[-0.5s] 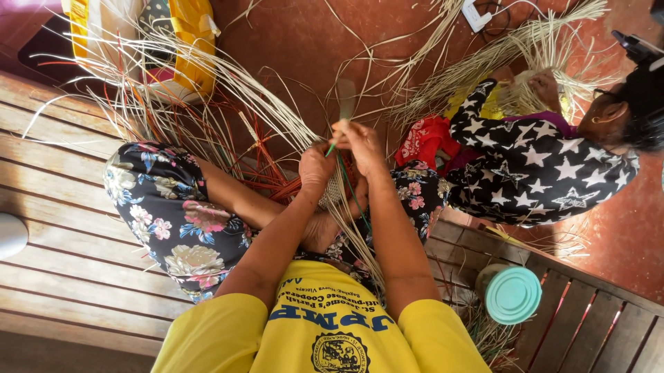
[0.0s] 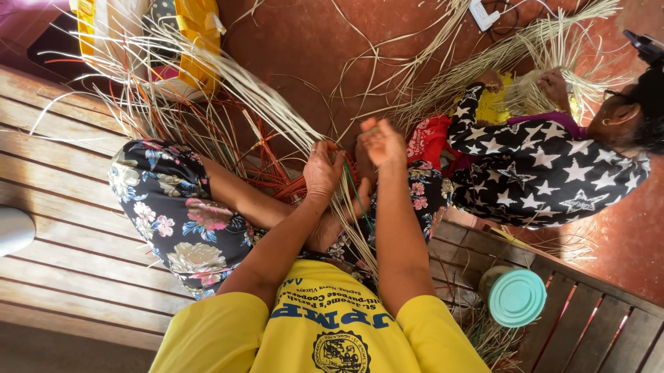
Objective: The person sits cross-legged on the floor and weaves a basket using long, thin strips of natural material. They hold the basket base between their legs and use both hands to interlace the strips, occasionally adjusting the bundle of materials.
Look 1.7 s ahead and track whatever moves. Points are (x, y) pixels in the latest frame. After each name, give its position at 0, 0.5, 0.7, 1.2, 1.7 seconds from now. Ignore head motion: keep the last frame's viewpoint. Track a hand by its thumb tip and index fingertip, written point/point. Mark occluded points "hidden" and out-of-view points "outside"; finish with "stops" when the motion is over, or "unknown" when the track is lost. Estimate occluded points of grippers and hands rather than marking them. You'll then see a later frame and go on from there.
partly woven basket with long pale strips: (337, 189) (334, 188) (334, 185) (331, 184) (330, 176)
green weaving strip: (348, 174) (341, 151) (341, 154) (346, 166) (347, 163)
left hand: (341, 153)/(334, 149) (336, 147)/(339, 148) (332, 142)/(330, 145) (336, 138)/(338, 148) (310, 165)/(310, 163)
right hand: (381, 118)/(375, 121) (339, 128)/(340, 134) (329, 137)/(337, 144) (353, 133)/(353, 133) (341, 139)/(344, 138)

